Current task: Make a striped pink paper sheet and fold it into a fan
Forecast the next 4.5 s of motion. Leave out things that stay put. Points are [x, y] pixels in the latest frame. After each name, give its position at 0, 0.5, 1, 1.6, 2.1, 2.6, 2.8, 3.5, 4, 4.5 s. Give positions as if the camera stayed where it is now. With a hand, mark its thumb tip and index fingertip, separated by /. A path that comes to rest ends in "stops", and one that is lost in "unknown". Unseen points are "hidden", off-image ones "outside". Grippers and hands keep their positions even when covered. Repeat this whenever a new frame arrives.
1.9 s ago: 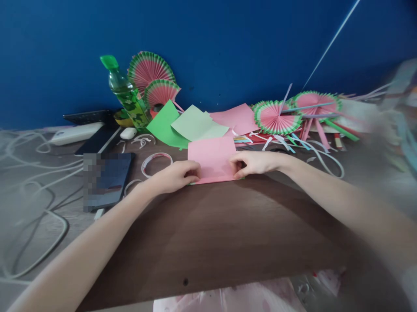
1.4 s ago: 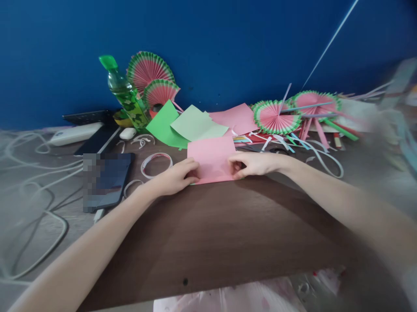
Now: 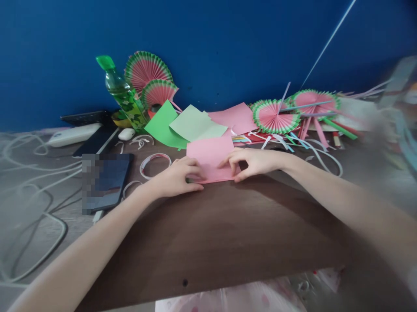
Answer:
pink paper sheet with green striped edges: [211, 160] [210, 152] [222, 192] [215, 192] stops
left hand: [200, 185]/[203, 182] [194, 164]/[195, 166] [193, 162]/[194, 164] [188, 165]/[192, 165] [188, 166]/[191, 165] [186, 165]/[190, 168] [187, 165]/[190, 169] [187, 175]/[192, 174] [197, 177]/[205, 165] [193, 174]/[196, 170]
right hand: [235, 182]/[235, 179] [232, 158]/[229, 161] [227, 154]/[227, 155] [230, 163]/[226, 164] [232, 161]/[226, 163] [236, 160]/[230, 165] [237, 161]/[230, 166] [238, 172]/[227, 168] [233, 175]/[215, 164] [238, 175]/[232, 175]

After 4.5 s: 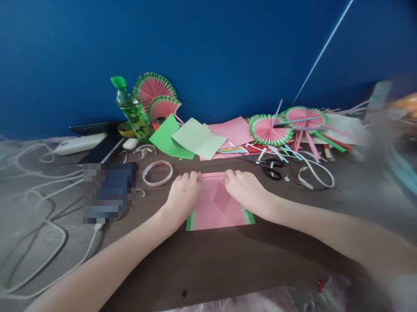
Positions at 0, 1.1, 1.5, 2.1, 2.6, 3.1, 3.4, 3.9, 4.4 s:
pink paper sheet with green striped edges: [218, 202] [213, 204] [215, 195] [215, 197] [216, 183] [209, 157] [209, 171] stops
thin white paper strip: [247, 203] [247, 203] [245, 178] hidden hidden hidden hidden hidden hidden
left hand: [194, 182]/[197, 179] [194, 176]/[193, 180] [192, 174]/[193, 175] [192, 174]/[197, 173] [193, 164]/[193, 167] [190, 163]/[190, 168] [199, 189]/[194, 190] [198, 184]/[193, 188] [199, 186]/[194, 188]
right hand: [237, 184]/[231, 184] [229, 178]/[240, 174] [245, 168]/[248, 171] [234, 156]/[223, 148] [228, 157]/[226, 162] [228, 164]/[228, 169] [228, 187]/[228, 182] [226, 181]/[231, 181] [226, 185]/[229, 183]

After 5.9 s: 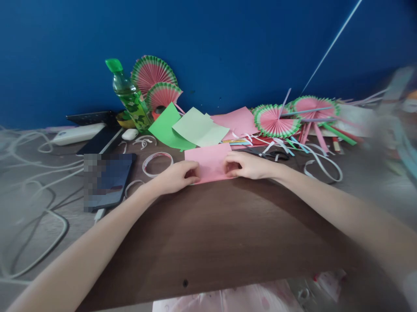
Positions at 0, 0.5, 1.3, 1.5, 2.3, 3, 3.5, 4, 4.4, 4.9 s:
pink paper sheet with green striped edges: [210, 163] [210, 162] [209, 162] [209, 163] [210, 168] [217, 188] stops
left hand: [198, 180]/[193, 180] [197, 178]/[209, 179] [194, 178]/[209, 183] [189, 177]/[208, 182] [196, 162]/[195, 168] [193, 165]/[196, 163] [191, 170]/[193, 170] [188, 169]/[191, 172] [187, 169]/[191, 172] [191, 170]/[193, 173]
right hand: [228, 175]/[227, 174] [231, 172]/[214, 179] [229, 175]/[220, 181] [228, 176]/[222, 179] [229, 163]/[225, 164] [230, 160]/[223, 157] [230, 165]/[225, 167] [234, 163]/[227, 168] stops

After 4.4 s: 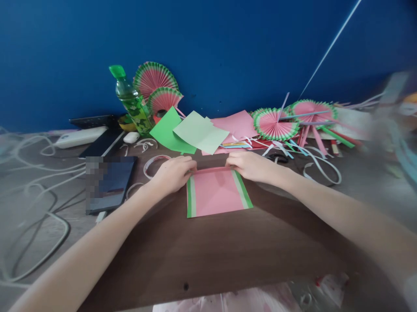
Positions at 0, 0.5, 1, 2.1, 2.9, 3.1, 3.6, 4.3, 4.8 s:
pink paper sheet with green striped edges: [217, 192] [217, 193] [217, 193] [218, 196] [215, 182] [210, 144] [213, 164] stops
left hand: [188, 171]/[192, 175] [192, 173]/[194, 176] [189, 184]/[196, 183] [201, 176]/[202, 176] [199, 162]/[200, 165] [194, 160]/[199, 159] [202, 173]/[200, 175] [202, 178]/[198, 178] [201, 178]/[197, 180]
right hand: [235, 164]/[228, 170] [234, 166]/[230, 172] [240, 180]/[232, 181] [230, 173]/[228, 177] [226, 158]/[220, 160] [232, 155]/[224, 157] [227, 171]/[226, 171] [228, 174]/[225, 172] [228, 176]/[229, 174]

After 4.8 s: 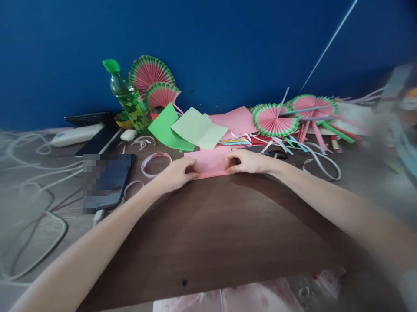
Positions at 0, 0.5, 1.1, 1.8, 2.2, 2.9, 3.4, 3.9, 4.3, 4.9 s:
pink paper sheet with green striped edges: [211, 163] [210, 162] [210, 162] [211, 164] [211, 163] [217, 176] [216, 185] stops
left hand: [199, 176]/[195, 177] [199, 174]/[205, 173] [196, 175]/[210, 178] [191, 175]/[206, 176] [198, 179]/[194, 177] [192, 158]/[190, 159] [190, 170]/[192, 170] [187, 169]/[191, 172] [187, 170]/[190, 173] [188, 183]/[198, 176]
right hand: [227, 173]/[227, 171] [228, 171]/[217, 171] [228, 172]/[218, 177] [233, 170]/[222, 174] [232, 170]/[229, 172] [230, 153]/[226, 153] [230, 165]/[226, 166] [232, 164]/[228, 169] [234, 163]/[229, 169] [237, 175]/[229, 175]

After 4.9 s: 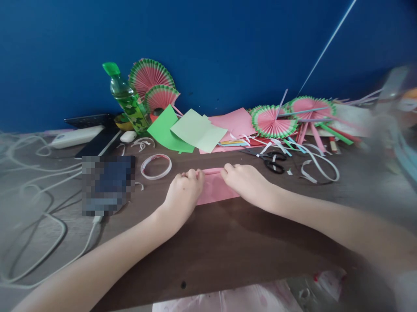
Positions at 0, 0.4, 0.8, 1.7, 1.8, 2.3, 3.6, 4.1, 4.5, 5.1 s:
pink paper sheet with green striped edges: [214, 186] [215, 187] [214, 187] [217, 184] [217, 184] [210, 161] [209, 169] stops
left hand: [187, 185]/[197, 177] [194, 184]/[205, 171] [194, 181]/[203, 172] [198, 170]/[203, 172] [198, 167]/[201, 170] [198, 167]/[197, 170] [197, 176]/[194, 177] [198, 177]/[196, 177] [198, 177]/[201, 173] [194, 177]/[209, 178]
right hand: [236, 177]/[228, 177] [231, 179]/[213, 171] [235, 176]/[230, 180] [226, 167]/[224, 169] [225, 164]/[224, 167] [223, 165]/[222, 166] [223, 173]/[222, 172] [224, 174]/[222, 172] [224, 173]/[221, 173] [227, 173]/[217, 177]

